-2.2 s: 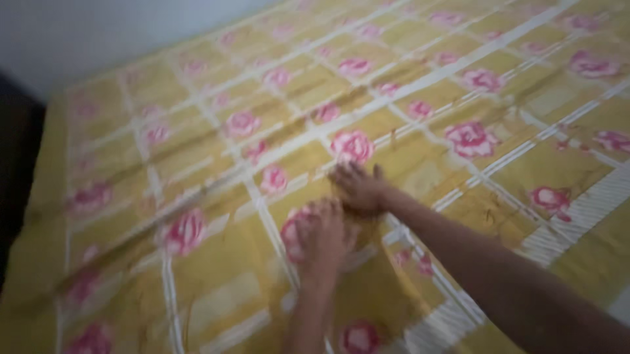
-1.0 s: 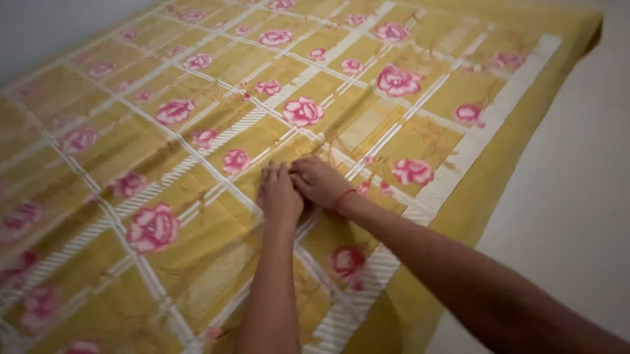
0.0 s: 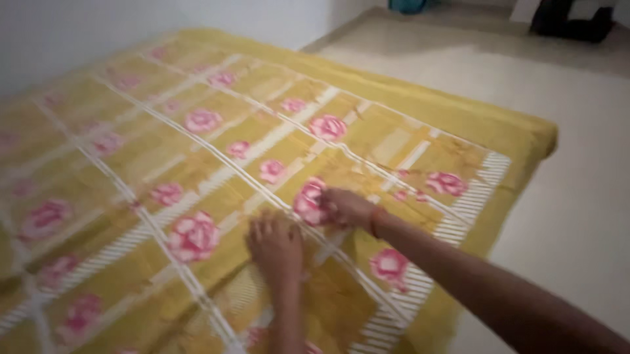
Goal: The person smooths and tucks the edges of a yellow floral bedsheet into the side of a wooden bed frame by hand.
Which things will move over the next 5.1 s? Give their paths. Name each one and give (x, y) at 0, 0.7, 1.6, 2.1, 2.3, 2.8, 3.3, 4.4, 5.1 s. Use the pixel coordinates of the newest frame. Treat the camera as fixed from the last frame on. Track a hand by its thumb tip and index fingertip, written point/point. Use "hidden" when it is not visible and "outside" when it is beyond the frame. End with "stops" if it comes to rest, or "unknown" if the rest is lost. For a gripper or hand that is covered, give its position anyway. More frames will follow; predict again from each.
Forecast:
yellow floral bedsheet: (217, 187) (268, 143) (274, 143) (264, 118) (263, 112) (266, 119) (268, 126) (276, 125) (246, 144)
left hand: (294, 219)/(284, 211) (331, 174)/(305, 162) (369, 144)/(339, 141) (347, 150)/(324, 144) (345, 146)/(319, 137) (351, 147)/(324, 141) (368, 136)/(346, 125) (374, 124)/(347, 118) (322, 168)/(295, 159)
right hand: (318, 193)/(313, 195) (360, 159)/(356, 139) (371, 151)/(358, 136) (347, 143)/(351, 141) (350, 140)/(348, 136) (349, 136)/(336, 122) (360, 120)/(349, 104) (374, 110)/(363, 96) (356, 117)/(345, 96)

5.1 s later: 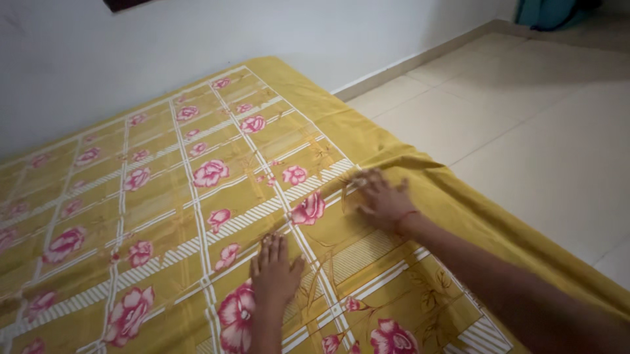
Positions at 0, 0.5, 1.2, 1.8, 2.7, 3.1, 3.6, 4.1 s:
yellow floral bedsheet: (222, 216) (237, 199) (239, 199) (214, 210) (236, 166) (255, 168) (259, 163) (262, 158)
left hand: (302, 258)/(281, 236) (303, 261)/(280, 237) (304, 259)/(282, 234) (259, 229)/(236, 209) (245, 192)/(242, 191) (247, 179)/(238, 174) (238, 164)/(221, 152) (240, 158)/(235, 151)
right hand: (357, 209)/(354, 180) (314, 249)/(308, 220) (313, 249)/(306, 219) (298, 217)/(305, 192) (285, 166)/(289, 162) (293, 149)/(296, 146) (278, 146)/(278, 133) (281, 134)/(282, 132)

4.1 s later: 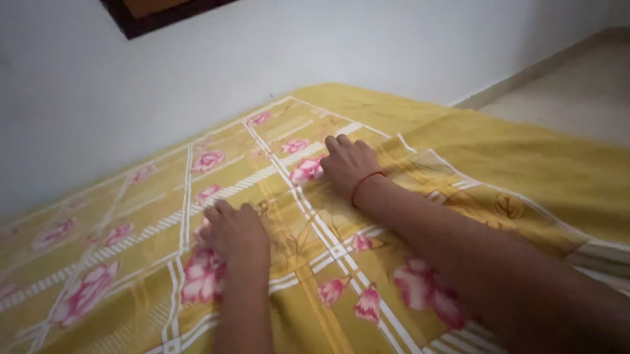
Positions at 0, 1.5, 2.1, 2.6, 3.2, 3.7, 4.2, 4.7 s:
yellow floral bedsheet: (290, 221) (289, 229) (289, 231) (292, 241) (248, 226) (107, 324) outside outside
left hand: (251, 223)/(244, 210) (246, 214)/(226, 217) (230, 198)/(215, 190) (229, 189)/(220, 197) (186, 313)/(169, 318) outside outside outside
right hand: (323, 176)/(323, 172) (315, 180)/(312, 175) (307, 158)/(312, 149) (287, 176)/(295, 156) (184, 316)/(185, 301) outside (409, 316)/(393, 257) outside/(567, 347)

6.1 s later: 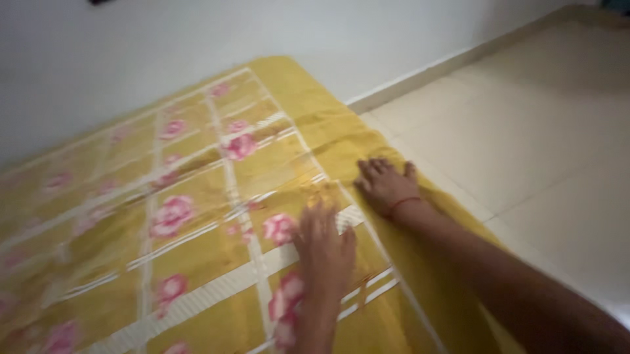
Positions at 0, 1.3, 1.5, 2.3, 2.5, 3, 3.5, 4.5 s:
yellow floral bedsheet: (226, 221) (37, 344) (23, 353) outside outside outside outside outside
left hand: (351, 224)/(332, 201) outside outside outside outside outside outside outside
right hand: (358, 181)/(361, 159) outside outside outside outside outside outside outside

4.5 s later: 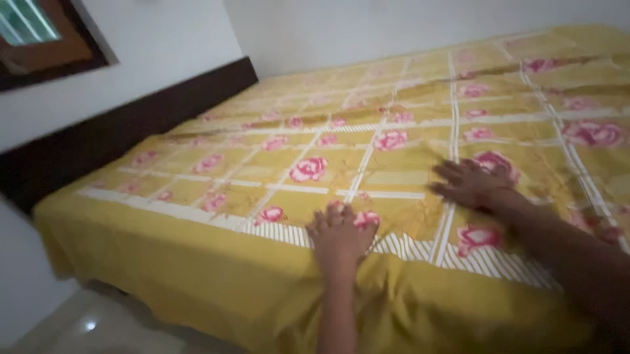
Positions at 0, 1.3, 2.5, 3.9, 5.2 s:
yellow floral bedsheet: (374, 167) (552, 182) outside (439, 189) (237, 153)
left hand: (374, 220)/(344, 205) outside outside outside/(589, 175) (211, 241)/(193, 222)
right hand: (433, 191)/(437, 166) outside outside outside (214, 244)/(212, 223)

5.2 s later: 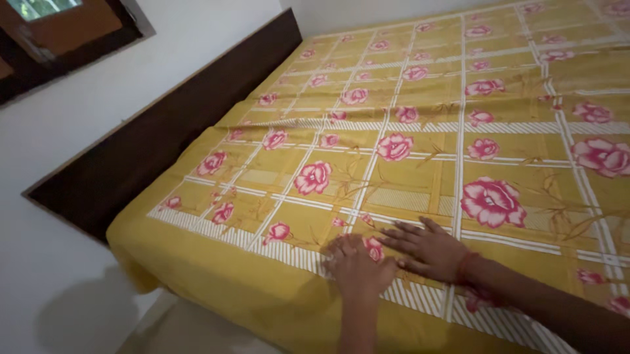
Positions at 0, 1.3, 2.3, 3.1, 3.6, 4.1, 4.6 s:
yellow floral bedsheet: (404, 157) (333, 161) (436, 61) (403, 73) (353, 75) (329, 98) (295, 130)
left hand: (393, 261)/(355, 235) (279, 206)/(265, 191) (305, 67)/(296, 76) (333, 99)/(326, 92) (320, 95)/(314, 82) (278, 115)/(270, 107) (246, 141)/(225, 138)
right hand: (397, 264)/(380, 238) (293, 200)/(291, 185) (404, 70)/(407, 54) (356, 91)/(361, 78) (354, 88)/(362, 72) (347, 109)/(355, 91) (330, 131)/(338, 115)

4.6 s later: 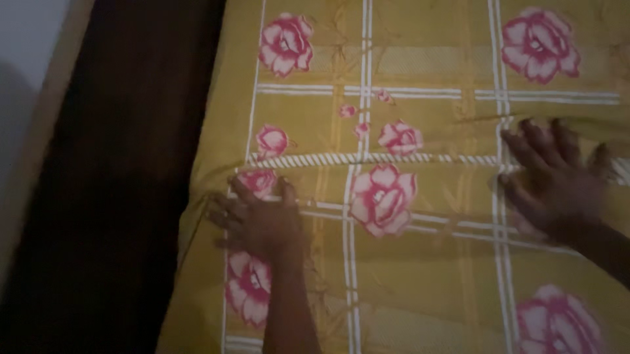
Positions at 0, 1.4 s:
yellow floral bedsheet: (413, 177) (398, 180)
left hand: (281, 180)/(225, 178) (288, 205)/(229, 210)
right hand: (503, 186)/(513, 135) (227, 188)/(216, 154)

